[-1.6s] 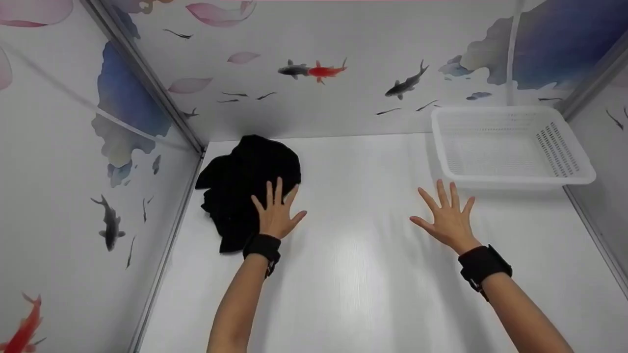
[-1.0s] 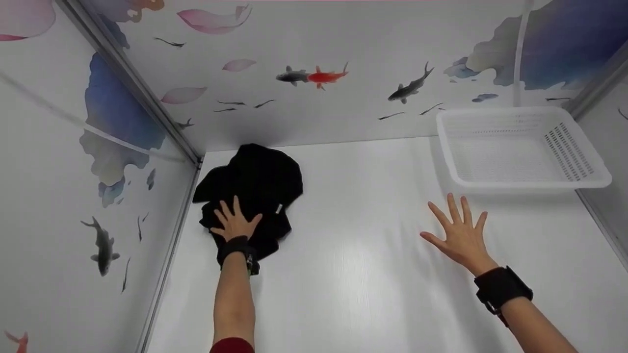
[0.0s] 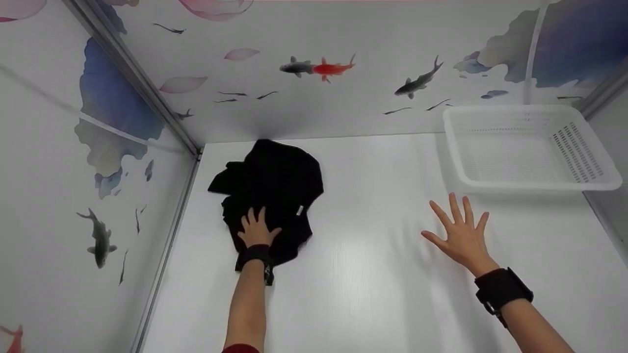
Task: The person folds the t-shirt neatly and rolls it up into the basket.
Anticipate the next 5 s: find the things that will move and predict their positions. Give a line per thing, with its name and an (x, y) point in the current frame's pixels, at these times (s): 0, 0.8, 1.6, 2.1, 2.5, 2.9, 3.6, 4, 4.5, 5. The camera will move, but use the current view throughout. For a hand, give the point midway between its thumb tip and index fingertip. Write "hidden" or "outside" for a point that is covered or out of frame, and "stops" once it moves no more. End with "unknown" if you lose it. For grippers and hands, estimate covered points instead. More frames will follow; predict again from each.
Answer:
black t-shirt: (271, 199) (344, 216) (377, 232) (376, 233) (373, 234) (375, 234) (372, 224) (376, 227) (377, 228) (364, 226)
left hand: (278, 219) (348, 239) (369, 247) (317, 206) (312, 200) (315, 201) (267, 199) (249, 204) (258, 203) (239, 191)
right hand: (430, 220) (440, 231) (448, 230) (444, 218) (442, 214) (437, 219) (469, 204) (475, 205) (464, 201) (454, 183)

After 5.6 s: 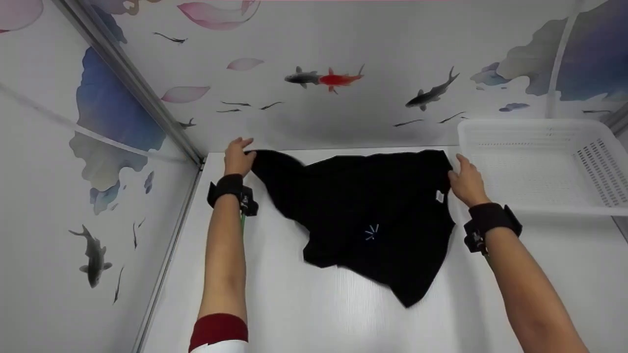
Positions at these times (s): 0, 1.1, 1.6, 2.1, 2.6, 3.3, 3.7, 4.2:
black t-shirt: (361, 211) (364, 212) (364, 212) (365, 215) (366, 222) (364, 221) (373, 221) (376, 220)
left hand: (258, 147) (317, 242) (332, 256) (300, 254) (305, 270) (297, 225) (332, 204) (358, 214)
right hand: (458, 164) (444, 257) (440, 263) (456, 254) (474, 258) (471, 263) stops

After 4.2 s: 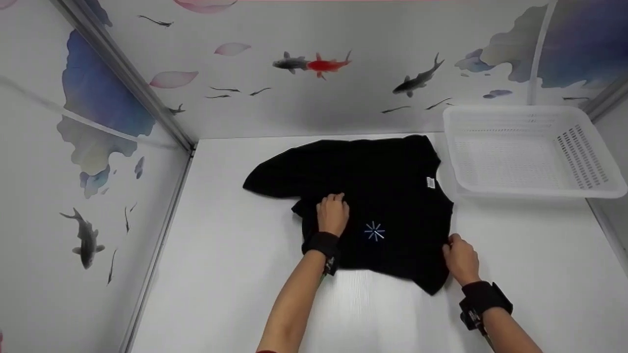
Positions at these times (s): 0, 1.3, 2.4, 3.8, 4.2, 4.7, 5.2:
black t-shirt: (363, 204) (343, 213) (338, 219) stops
left hand: (346, 198) (241, 277) (221, 256) (211, 298) (209, 297) (215, 302) (211, 296)
right hand: (450, 245) (459, 246) (467, 271) (461, 291) (466, 289) (465, 285) (471, 287)

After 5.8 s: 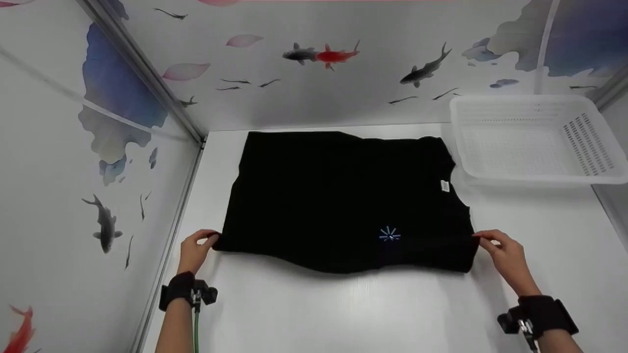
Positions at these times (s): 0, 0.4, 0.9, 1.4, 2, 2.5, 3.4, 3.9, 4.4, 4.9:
black t-shirt: (345, 201) (345, 192) stops
left hand: (224, 235) (228, 211) (235, 207) (249, 214) (305, 211) (375, 233) (387, 216) (384, 193) (381, 182) (334, 197)
right hand: (478, 237) (475, 216) (468, 211) (466, 219) (469, 232) (460, 243) (460, 220) (447, 186) (435, 183) (451, 207)

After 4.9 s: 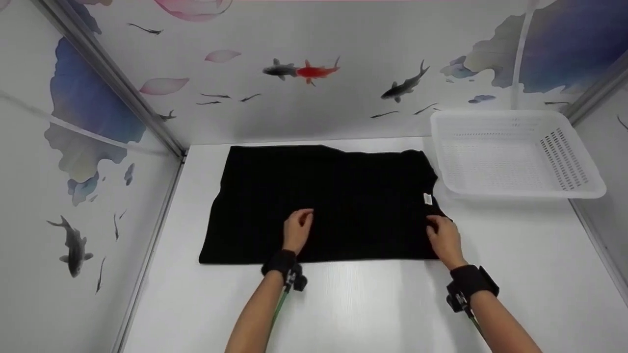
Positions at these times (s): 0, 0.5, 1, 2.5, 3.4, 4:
black t-shirt: (325, 205) (327, 207) (329, 211) (331, 233) stops
left hand: (316, 213) (215, 252) (212, 263) (212, 252) (238, 182) (238, 170)
right hand: (433, 223) (451, 243) (453, 252) (454, 248) (421, 181) (428, 176)

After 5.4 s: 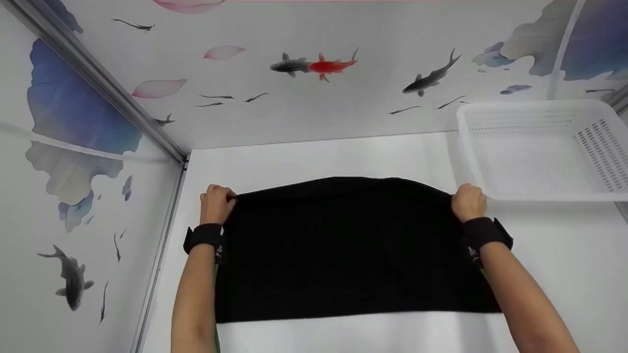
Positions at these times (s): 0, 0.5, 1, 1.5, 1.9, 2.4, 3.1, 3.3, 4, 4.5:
black t-shirt: (348, 250) (347, 258) (348, 261) (348, 260) (349, 261) (351, 261) (360, 262) (363, 261) (359, 260) (351, 262)
left hand: (242, 198) (230, 220) (231, 236) (225, 228) (226, 239) (270, 213) (367, 202) (370, 202) (380, 213) (388, 254)
right hand: (463, 199) (472, 200) (474, 223) (476, 225) (474, 228) (458, 206) (426, 191) (422, 193) (436, 209) (448, 261)

